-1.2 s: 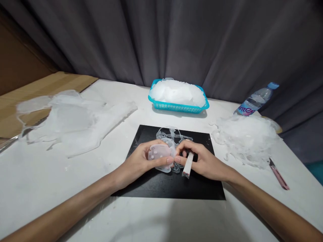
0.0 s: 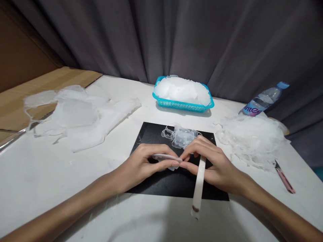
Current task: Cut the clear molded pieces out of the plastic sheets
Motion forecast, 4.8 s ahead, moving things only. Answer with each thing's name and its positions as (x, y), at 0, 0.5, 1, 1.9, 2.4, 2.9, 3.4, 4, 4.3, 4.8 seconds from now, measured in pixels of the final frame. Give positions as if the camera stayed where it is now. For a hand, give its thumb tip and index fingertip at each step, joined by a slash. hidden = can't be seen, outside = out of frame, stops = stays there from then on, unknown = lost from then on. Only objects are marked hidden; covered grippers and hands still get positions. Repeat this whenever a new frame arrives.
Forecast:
white flat craft knife: (199, 185) (202, 193) (204, 179) (196, 82) (218, 164) (202, 169) (202, 169) (196, 186) (200, 186) (196, 184)
clear molded plastic piece: (167, 159) (167, 162) (175, 159) hidden hidden hidden hidden hidden hidden hidden
clear molded plastic piece: (184, 138) (184, 138) (184, 138) (177, 147) (173, 157) (174, 150) stops
stringy clear plastic sheet remnant: (178, 136) (178, 136) (178, 136) (179, 140) (174, 143) (176, 139) stops
left hand: (179, 163)/(180, 165) (174, 166)/(184, 165) (177, 167)/(180, 149) (171, 159)/(170, 157) (170, 163)/(173, 157) (172, 157)/(172, 151) (172, 160)/(176, 153) (173, 160)/(177, 152) stops
right hand: (183, 166)/(183, 162) (186, 164)/(185, 165) (188, 155)/(189, 155) (198, 76)/(197, 78) (212, 154)/(185, 156) (179, 166)/(177, 166) (179, 166)/(179, 166) (175, 170)/(173, 166) (178, 167)/(177, 166) (176, 167)/(173, 159)

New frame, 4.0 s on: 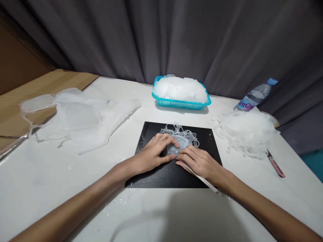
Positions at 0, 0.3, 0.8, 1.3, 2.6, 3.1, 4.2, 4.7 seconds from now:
white flat craft knife: (199, 177) (202, 177) (199, 175) (199, 177) (230, 178) (204, 176) (213, 159) (206, 171)
clear molded plastic piece: (178, 145) (178, 145) (178, 145) (178, 142) (172, 151) (175, 154) (175, 157) (174, 158)
left hand: (176, 155)/(179, 148) (176, 155)/(178, 148) (176, 155)/(177, 146) (182, 152)/(181, 160) (181, 147)/(172, 149) (185, 155)/(176, 150) (185, 162)/(181, 156) (186, 157)/(179, 162)
right hand: (179, 164)/(176, 161) (181, 161)/(180, 161) (179, 162)/(176, 154) (182, 157)/(179, 150) (210, 147)/(196, 147) (189, 156)/(185, 149) (203, 139)/(198, 136) (189, 157)/(186, 159)

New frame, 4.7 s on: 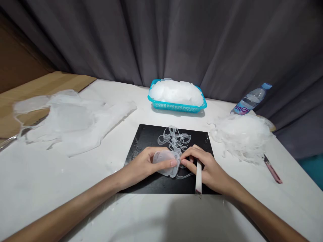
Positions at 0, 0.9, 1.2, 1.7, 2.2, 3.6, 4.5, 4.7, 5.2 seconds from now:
white flat craft knife: (199, 177) (225, 137) (199, 153) (243, 130) (266, 124) (201, 150) (201, 157) (208, 163) (221, 168)
clear molded plastic piece: (166, 163) (168, 175) (168, 174) (168, 169) (158, 155) (154, 76) (191, 114) (197, 121) (208, 134)
stringy clear plastic sheet remnant: (176, 142) (191, 137) (187, 136) (226, 133) (240, 132) hidden hidden hidden hidden
left hand: (178, 163)/(172, 167) (180, 177)/(173, 180) (180, 174)/(176, 175) (178, 163)/(178, 170) (173, 148)/(165, 154) (158, 61)/(157, 62) (189, 106)/(190, 105) (195, 113)/(195, 111) (208, 132)/(211, 132)
right hand: (182, 162)/(179, 164) (216, 129)/(218, 132) (195, 140)/(196, 131) (235, 117)/(242, 114) (267, 112)/(261, 113) (203, 134)/(198, 133) (199, 138)/(197, 134) (199, 144)/(200, 132) (214, 140)/(212, 132)

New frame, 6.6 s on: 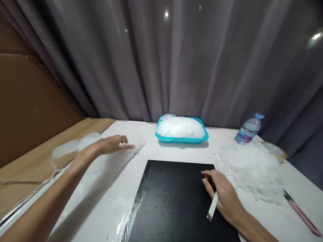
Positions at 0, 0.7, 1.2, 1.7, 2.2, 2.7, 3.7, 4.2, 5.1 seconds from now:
white flat craft knife: (213, 206) (217, 211) (204, 185) (317, 200) (202, 168) (192, 176) (190, 192) (203, 159) (189, 182)
clear plastic sheet of molded pieces: (114, 165) (155, 176) (166, 178) (178, 184) (179, 210) (178, 212) (178, 212) (177, 210) (177, 209)
clear molded plastic piece: hidden hidden hidden hidden (171, 170) (169, 171) (169, 171) (185, 152) (167, 157)
left hand: (138, 143)/(128, 144) (173, 154)/(173, 157) (183, 164)/(177, 163) (164, 171)/(159, 162) (174, 186)/(176, 166) (174, 186)/(172, 168) (174, 188)/(173, 166) (173, 188)/(173, 156) (177, 163)/(178, 161)
right hand: (205, 180)/(202, 175) (203, 187)/(199, 174) (191, 164)/(193, 167) (232, 155)/(226, 150) (198, 159)/(202, 166) (174, 178)/(174, 177) (175, 184)/(173, 185) (192, 147)/(188, 146) (181, 164)/(179, 173)

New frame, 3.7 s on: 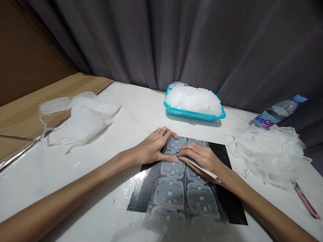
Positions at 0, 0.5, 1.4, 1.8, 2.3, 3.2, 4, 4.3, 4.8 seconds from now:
white flat craft knife: (199, 168) (216, 137) (202, 159) (200, 152) (203, 142) (216, 134) (229, 172) (231, 173) (225, 93)
clear molded plastic piece: (175, 145) (195, 127) (177, 129) (177, 130) (164, 143) (192, 129) (201, 143) (201, 145) (218, 85)
left hand: (180, 162)/(178, 140) (179, 161)/(180, 129) (191, 138)/(189, 136) (189, 136)/(187, 138) (176, 156)/(172, 151) (190, 142)/(187, 133) (198, 147)/(195, 145) (197, 146)/(197, 145) (196, 171)/(196, 146)
right hand: (183, 159)/(179, 159) (206, 122)/(200, 121) (195, 139)/(190, 148) (187, 141)/(187, 148) (199, 137)/(200, 143) (202, 124)/(199, 128) (212, 149)/(207, 148) (214, 149)/(210, 149) (225, 83)/(224, 88)

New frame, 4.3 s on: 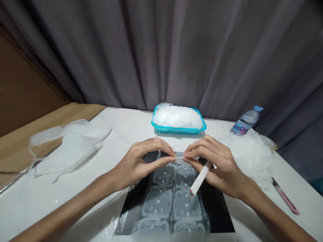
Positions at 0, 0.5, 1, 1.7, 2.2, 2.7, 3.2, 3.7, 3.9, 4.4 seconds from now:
white flat craft knife: (200, 179) (199, 112) (202, 126) (210, 172) (207, 177) (207, 184) (214, 154) (226, 160) (221, 171) (205, 176)
clear molded plastic piece: (179, 158) (193, 106) hidden hidden hidden hidden hidden hidden hidden hidden
clear molded plastic piece: (184, 159) (184, 159) (184, 159) (184, 159) (184, 159) (184, 159) (192, 145) (178, 156) (179, 159) (181, 159)
left hand: (174, 159)/(175, 159) (184, 184)/(184, 161) (182, 187)/(179, 162) (185, 178)/(185, 158) (186, 178)/(186, 158) (186, 178)/(185, 157) (185, 176)/(180, 149) (186, 157)/(182, 160) (187, 160)/(181, 162) (184, 165)/(179, 163)
right hand: (188, 161)/(184, 161) (197, 105)/(198, 108) (196, 116)/(185, 120) (192, 173)/(190, 172) (191, 175)/(187, 174) (190, 176)/(185, 174) (201, 141)/(197, 141) (201, 151)/(190, 152) (206, 149)/(197, 156) (193, 162)/(194, 166)

